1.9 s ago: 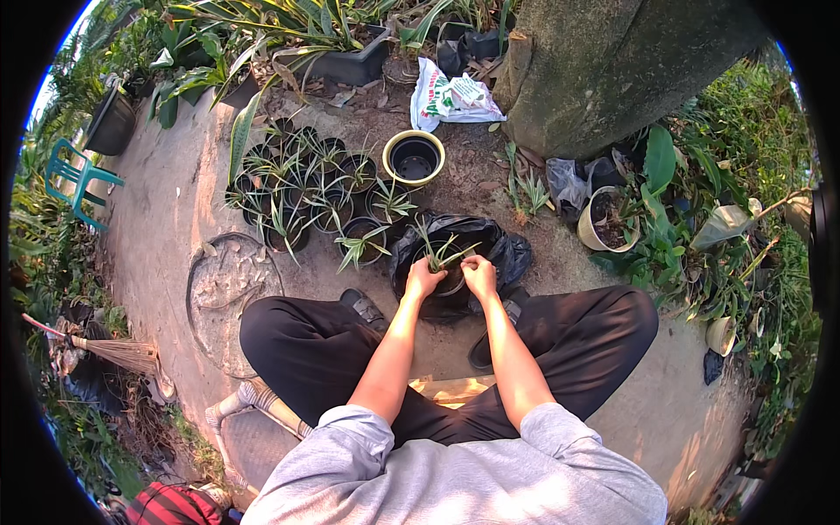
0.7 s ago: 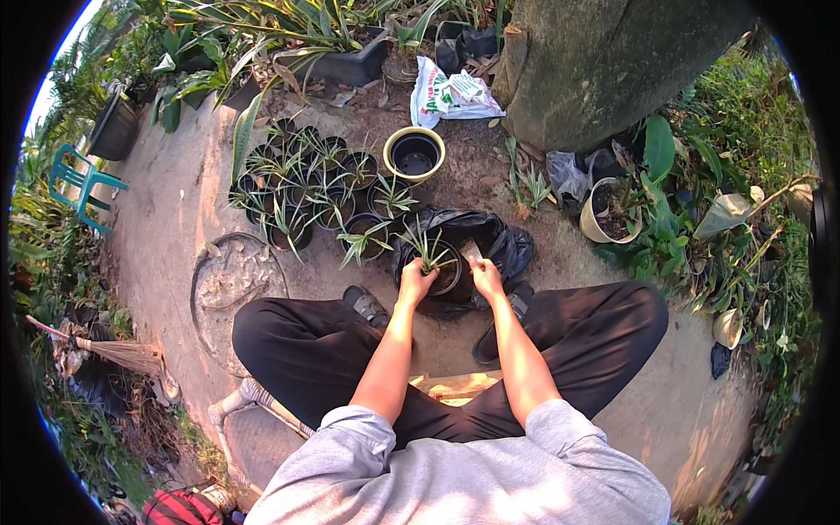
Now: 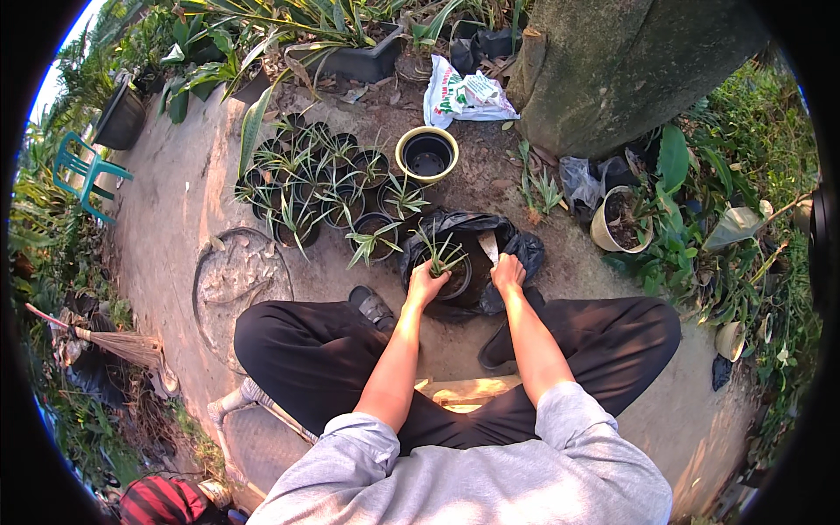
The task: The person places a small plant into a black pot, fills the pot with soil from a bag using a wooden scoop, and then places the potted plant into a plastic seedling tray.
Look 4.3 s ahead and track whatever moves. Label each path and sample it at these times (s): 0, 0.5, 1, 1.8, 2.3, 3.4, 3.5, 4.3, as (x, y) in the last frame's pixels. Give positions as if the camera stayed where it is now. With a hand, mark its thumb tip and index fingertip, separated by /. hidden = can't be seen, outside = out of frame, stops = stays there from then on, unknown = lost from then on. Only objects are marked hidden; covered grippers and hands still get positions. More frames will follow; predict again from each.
flat scoop with wooden handle: (492, 252) (470, 252) (468, 252) (490, 253) (479, 266) (498, 253) (499, 253) (463, 247)
right hand: (497, 267)/(501, 263) (479, 268)/(479, 254) (467, 254)/(463, 246) (498, 262)/(494, 252) (490, 270)/(484, 264) (507, 266)/(508, 257) (506, 264)/(507, 256) (462, 250)/(461, 242)

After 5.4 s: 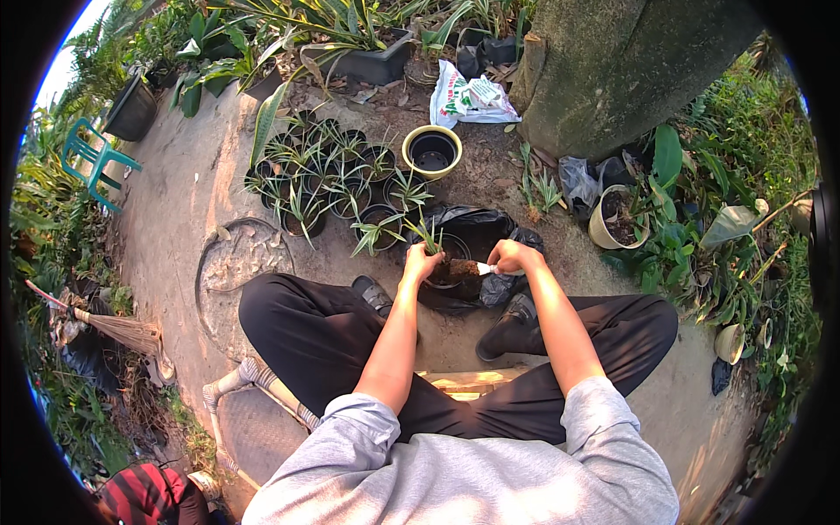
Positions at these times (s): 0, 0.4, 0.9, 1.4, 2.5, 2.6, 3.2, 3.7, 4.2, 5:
small spiky green plant: (429, 240) (432, 239) (430, 243) (428, 246) (433, 252) (437, 252) (456, 257) (445, 252) (439, 245) (433, 248)
flat scoop with wooden handle: (483, 268) (464, 277) (490, 258) (488, 240) (466, 246) (471, 246) (481, 240) (474, 245) (473, 242) (504, 249)
left hand: (443, 255)/(439, 250) (443, 255)/(439, 249) (444, 259)/(441, 255) (443, 262)/(440, 260) (448, 266)/(446, 262) (450, 266)/(447, 262) (456, 269)/(451, 261) (450, 265)/(447, 257) (449, 259)/(446, 253) (439, 267)/(408, 244)
right hand: (499, 272)/(492, 263) (475, 282)/(470, 276) (509, 265)/(501, 258) (498, 256)/(498, 248) (471, 250)/(468, 241) (479, 252)/(475, 242) (492, 250)/(486, 238) (490, 253)/(480, 241) (490, 251)/(482, 239) (521, 252)/(518, 249)

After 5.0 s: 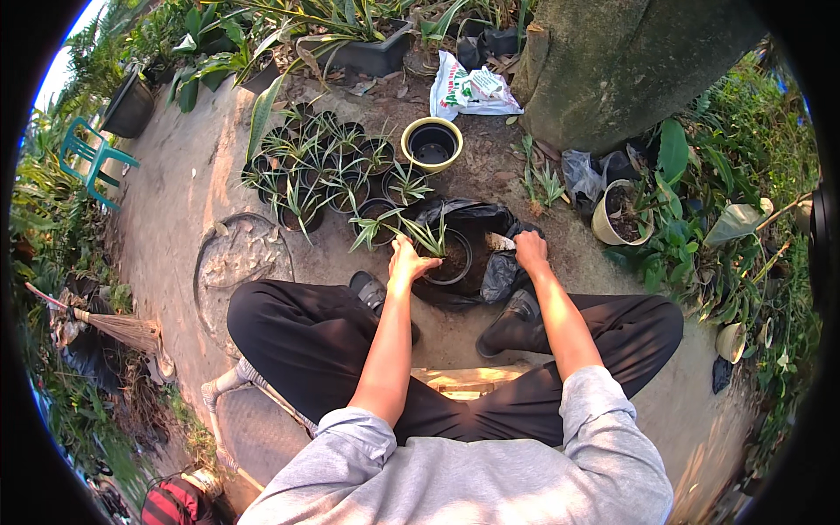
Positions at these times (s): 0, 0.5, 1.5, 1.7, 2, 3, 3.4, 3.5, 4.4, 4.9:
flat scoop with wooden handle: (504, 243) (500, 261) (488, 271) (495, 259) (502, 242) (469, 260) (484, 252) (484, 252) (468, 250) (470, 259)
left hand: (437, 262)/(406, 239) (431, 276)/(423, 264) (433, 264)/(428, 259) (436, 259)/(431, 255) (443, 266)/(429, 248) (443, 252)/(430, 230) (446, 253)/(433, 232) (447, 253)/(434, 233) (451, 255)/(446, 242) (449, 251)/(446, 240)
right hand: (522, 246)/(518, 243) (519, 256)/(510, 254) (506, 268)/(494, 264) (511, 260)/(502, 255) (519, 245)/(510, 238) (486, 259)/(482, 252) (506, 252)/(501, 245) (505, 251)/(499, 244) (493, 250)/(483, 242) (491, 259)/(485, 254)

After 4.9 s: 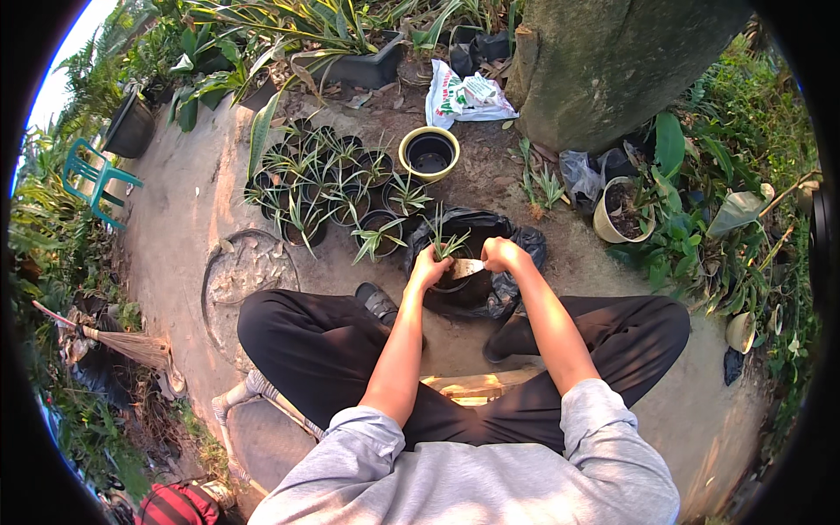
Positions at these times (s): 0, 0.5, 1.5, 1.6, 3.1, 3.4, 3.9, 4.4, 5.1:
small spiky green plant: (444, 244) (439, 242) (442, 249) (441, 250) (463, 264) (464, 265) (462, 262) (460, 263) (441, 249)
flat scoop with wooden handle: (471, 266) (462, 275) (497, 245) (493, 242) (492, 241) (475, 242) (467, 244) (475, 245) (483, 256)
left hand: (450, 259)/(447, 248) (448, 257)/(443, 247) (451, 265)/(447, 255) (451, 265)/(447, 256) (461, 275)/(458, 266) (461, 277)/(457, 264) (461, 274)/(456, 263) (460, 274)/(456, 263) (446, 245)/(441, 238)
right hand: (493, 265)/(486, 260) (476, 284)/(480, 274) (505, 258)/(509, 249) (500, 257)/(505, 246) (505, 252)/(501, 240) (493, 252)/(486, 239) (484, 251)/(480, 240) (488, 248)/(481, 237) (495, 271)/(499, 259)

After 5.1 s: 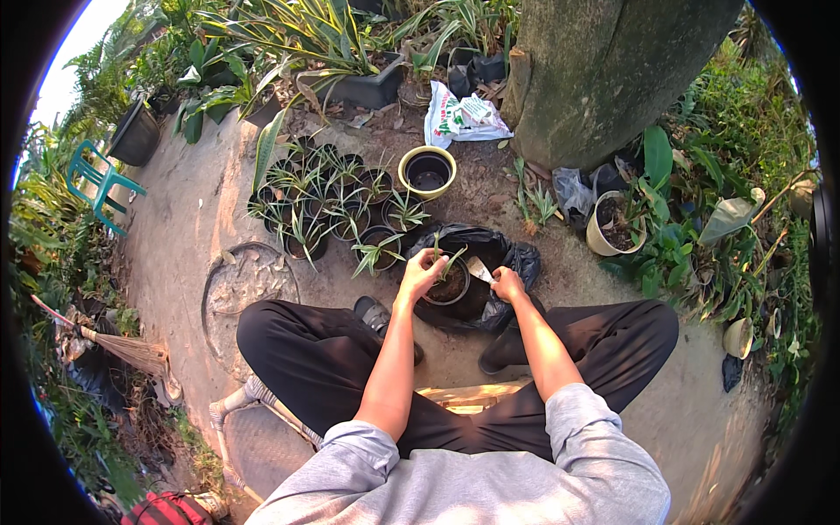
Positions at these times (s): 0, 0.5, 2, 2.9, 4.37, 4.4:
small spiky green plant: (441, 262) (428, 265) (451, 214) (467, 207) (462, 207) (460, 209)
round black plastic pot: (445, 280) (438, 280) (451, 239) (469, 231) (462, 234) (458, 234)
left hand: (445, 258)/(441, 252) (391, 260)/(396, 266) (401, 217)/(420, 215) (402, 214)/(422, 210) (389, 207)/(417, 201) (396, 209)/(424, 203)
right hand: (493, 286)/(497, 274) (460, 276)/(469, 271) (483, 213)/(477, 234) (497, 204)/(487, 223) (493, 203)/(489, 217) (491, 203)/(485, 216)

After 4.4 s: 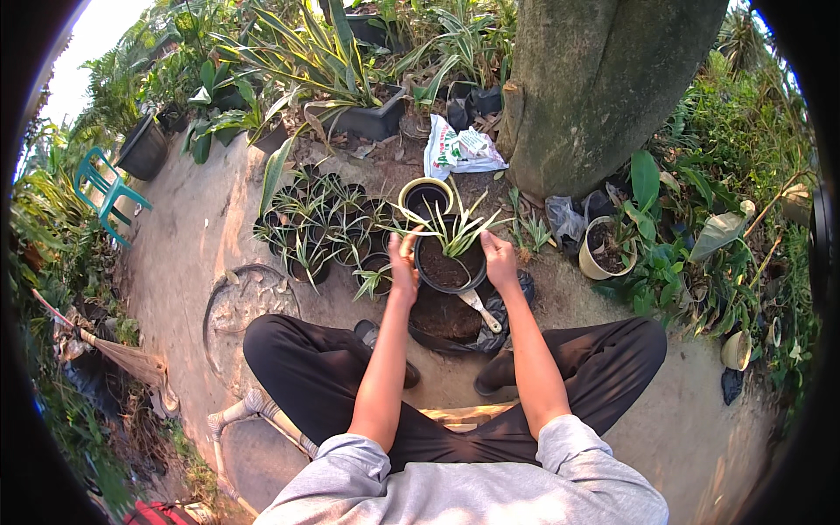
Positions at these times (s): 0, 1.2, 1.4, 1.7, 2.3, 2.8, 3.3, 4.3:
small spiky green plant: (454, 236) (462, 229) (465, 228) (445, 229) (443, 225) (442, 233) (441, 245) (383, 246)
round black plastic pot: (450, 259) (453, 247) (458, 246) (441, 248) (442, 247) (439, 245) (441, 241) (383, 253)
left hand: (394, 236)/(420, 231) (402, 235)/(427, 226) (422, 238)/(425, 231) (421, 255)/(424, 249) (434, 267)/(412, 233) (432, 269)/(411, 233) (432, 264)/(413, 235) (361, 266)/(367, 262)
right hand: (482, 230)/(478, 243) (486, 224)/(480, 234) (489, 224)/(484, 229) (476, 229)/(476, 233) (469, 247)/(468, 232) (453, 249)/(460, 238) (453, 256)/(468, 247) (403, 256)/(402, 237)

